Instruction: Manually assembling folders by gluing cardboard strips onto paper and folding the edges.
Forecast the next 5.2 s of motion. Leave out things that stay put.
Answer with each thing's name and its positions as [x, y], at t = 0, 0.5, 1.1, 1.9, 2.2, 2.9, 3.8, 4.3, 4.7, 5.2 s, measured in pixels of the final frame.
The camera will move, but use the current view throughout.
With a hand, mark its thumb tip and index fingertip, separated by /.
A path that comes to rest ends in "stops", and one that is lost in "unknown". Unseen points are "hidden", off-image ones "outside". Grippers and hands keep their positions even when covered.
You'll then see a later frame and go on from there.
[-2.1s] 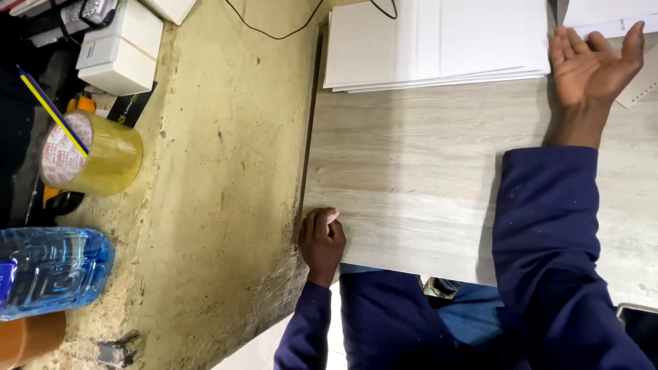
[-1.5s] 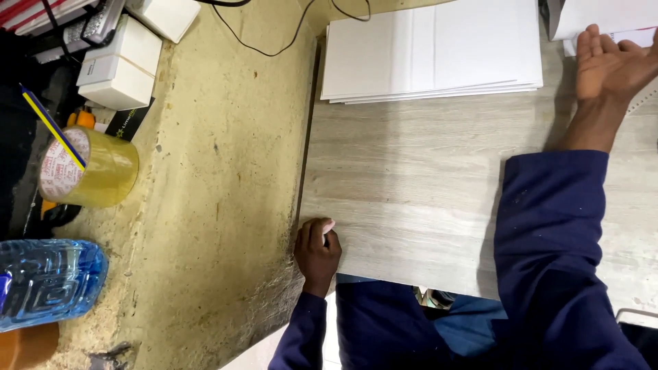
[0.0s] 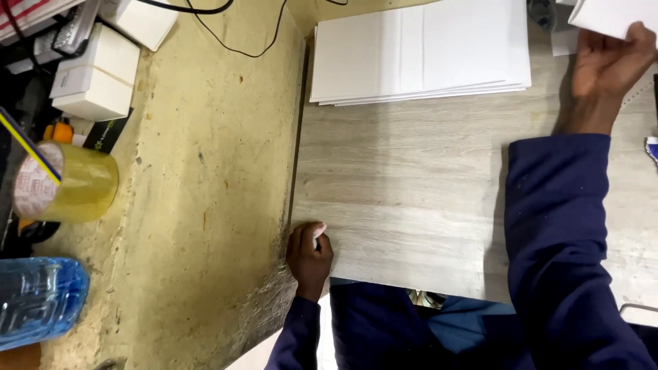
white paper folder cover with cardboard panels: [617, 15] [540, 120] [392, 287] [396, 327] [396, 327] [408, 290] [440, 339] [416, 309] [414, 313] [407, 256]
small white and pink sock: [319, 233] [327, 223] [315, 251] [425, 299] [449, 188] [441, 110] stops
left hand: [315, 230]/[323, 226] [316, 238]/[322, 234] [302, 258]/[303, 249] [412, 358]/[417, 319] [346, 315]/[347, 317] [356, 282]/[359, 276] [346, 314]/[344, 287] [307, 267]/[318, 249] [317, 229]/[314, 229] [320, 197]/[320, 182]
right hand: [629, 28]/[628, 8] [535, 149]/[535, 114] [435, 299]/[417, 277] [410, 341]/[416, 336] [425, 235]/[421, 221] [456, 277]/[470, 241] [583, 259]/[503, 239] [519, 214]/[511, 212] [523, 216]/[514, 214] [488, 187]/[489, 180]

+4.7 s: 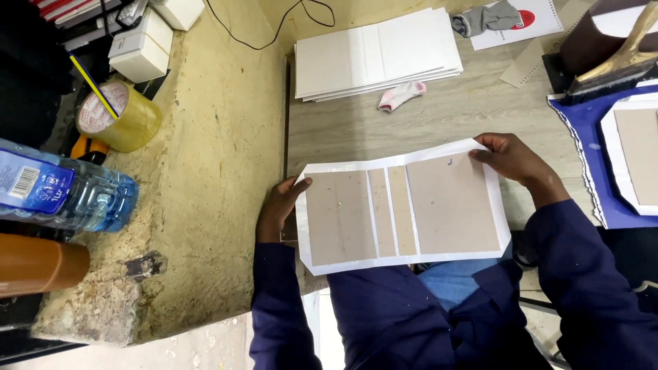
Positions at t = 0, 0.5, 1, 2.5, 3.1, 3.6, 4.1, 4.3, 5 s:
white paper folder cover with cardboard panels: [399, 210] [389, 191] [390, 186] [387, 193] [387, 195] [386, 199] [387, 197] [386, 197] [382, 193]
left hand: [311, 180]/[308, 185] [309, 173]/[307, 162] [318, 170]/[312, 158] [373, 156]/[373, 158] [383, 163]/[384, 148] [382, 163]/[385, 159] [379, 163]/[380, 156] [374, 167]/[378, 158] [351, 169]/[350, 163]
right hand: [472, 152]/[466, 153] [444, 140]/[444, 135] [440, 144]/[443, 134] [388, 165]/[394, 154] [389, 166]/[396, 162] [391, 167]/[387, 155] [393, 165]/[398, 142] [387, 165]/[404, 148] [396, 162]/[413, 142]

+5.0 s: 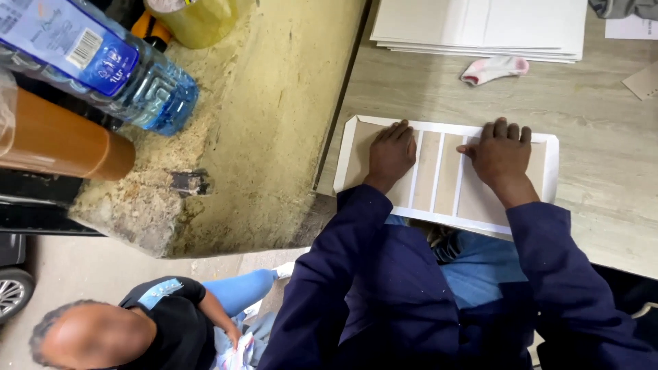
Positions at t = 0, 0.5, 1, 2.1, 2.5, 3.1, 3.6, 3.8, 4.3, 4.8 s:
white paper folder cover with cardboard panels: [445, 175] [445, 173] [446, 174] [446, 176] [446, 177] [445, 176] [443, 176] [458, 167] [445, 170] [440, 222]
small white and pink sock: [493, 69] [493, 69] [493, 69] [475, 136] [474, 124] [518, 134] [405, 115] [365, 115] [439, 64] [439, 64]
left hand: [412, 137]/[413, 131] [409, 136]/[399, 118] [393, 135]/[393, 130] [391, 136]/[393, 124] [393, 135]/[394, 124] [389, 135]/[385, 120] [393, 135]/[388, 130] [398, 137]/[393, 140] [425, 239]/[425, 253] [381, 209]/[381, 217]
right hand: [463, 144]/[490, 127] [474, 146]/[489, 141] [477, 144]/[519, 131] [484, 140]/[477, 135] [485, 131]/[477, 128] [523, 140]/[521, 132] [409, 120]/[407, 117] [366, 118]/[366, 114] [441, 113]/[448, 100] [400, 186]/[384, 145]

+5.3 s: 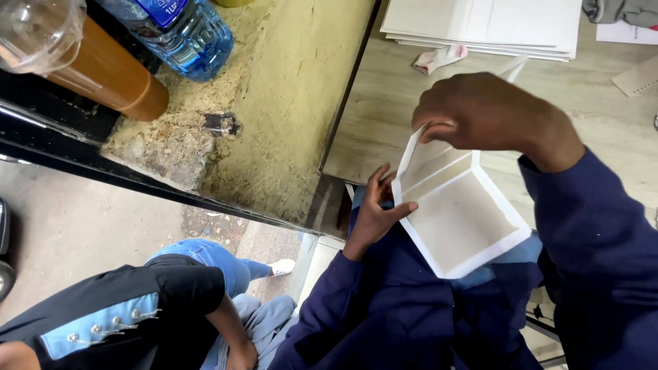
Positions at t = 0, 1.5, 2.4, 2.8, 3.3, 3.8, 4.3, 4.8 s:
white paper folder cover with cardboard panels: [450, 180] [442, 158] stops
left hand: [416, 206]/[392, 168] [374, 110]/[375, 108] [437, 119]/[435, 119] [432, 124]/[437, 115] [440, 129]/[445, 124] [444, 128]/[450, 119] [422, 123]/[424, 103] [412, 119]/[414, 113]
right hand: [418, 142]/[416, 133] [493, 123]/[496, 116] [450, 128]/[458, 122] [460, 132]/[468, 114] [462, 130]/[468, 129] [465, 126]/[471, 117] [463, 130]/[472, 127] [469, 125]/[491, 119]

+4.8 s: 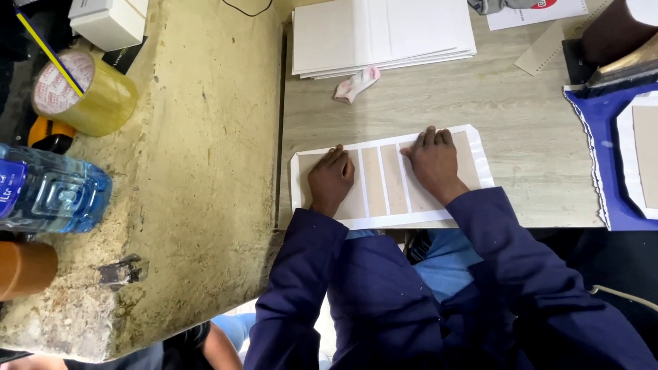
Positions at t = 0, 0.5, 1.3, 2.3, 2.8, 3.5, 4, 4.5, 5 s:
white paper folder cover with cardboard panels: [389, 181] [387, 180] [385, 178] [390, 185] [388, 185] [382, 186] [388, 190] [369, 222] [373, 213]
small white and pink sock: [357, 83] [357, 83] [352, 82] [365, 148] [408, 128] [324, 149] [440, 88] stops
left hand: [347, 159]/[347, 152] [343, 161]/[329, 142] [330, 157]/[328, 151] [332, 160]/[333, 156] [334, 162]/[332, 154] [344, 169]/[340, 177] [380, 241]/[377, 250] [318, 211]/[284, 206] [325, 175]/[309, 159]
right hand: [402, 148]/[422, 135] [415, 148]/[436, 134] [352, 112]/[342, 89] [370, 157]/[372, 151] [412, 138]/[414, 132] [334, 154]/[337, 148] [425, 131]/[421, 107] [395, 205]/[405, 184] [406, 139]/[400, 128]

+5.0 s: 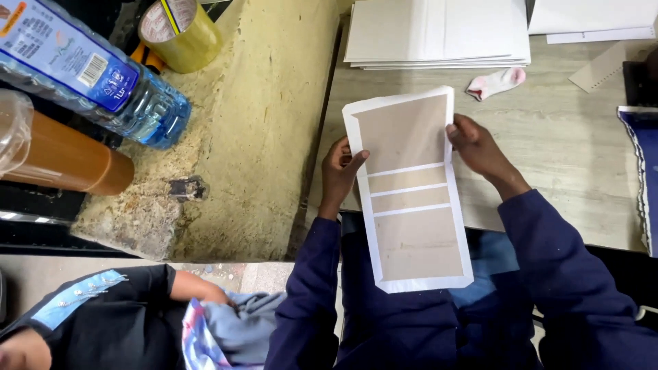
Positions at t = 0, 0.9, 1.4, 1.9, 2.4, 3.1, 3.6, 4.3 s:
white paper folder cover with cardboard panels: [407, 191] [405, 192] [406, 197] [403, 199] [401, 199] [403, 199] [405, 202] [414, 206]
left hand: [367, 149]/[353, 133] [341, 122]/[342, 118] [345, 128]/[344, 124] [341, 135]/[342, 127] [335, 142]/[341, 136] [338, 145]/[344, 141] [344, 147]/[347, 140] [360, 127]/[365, 127]
right hand: [450, 128]/[444, 118] [446, 98]/[447, 96] [448, 105]/[447, 113] [445, 106]/[443, 116] [441, 108]/[439, 116] [441, 113]/[439, 116] [447, 115]/[445, 119] [447, 111]/[440, 116]

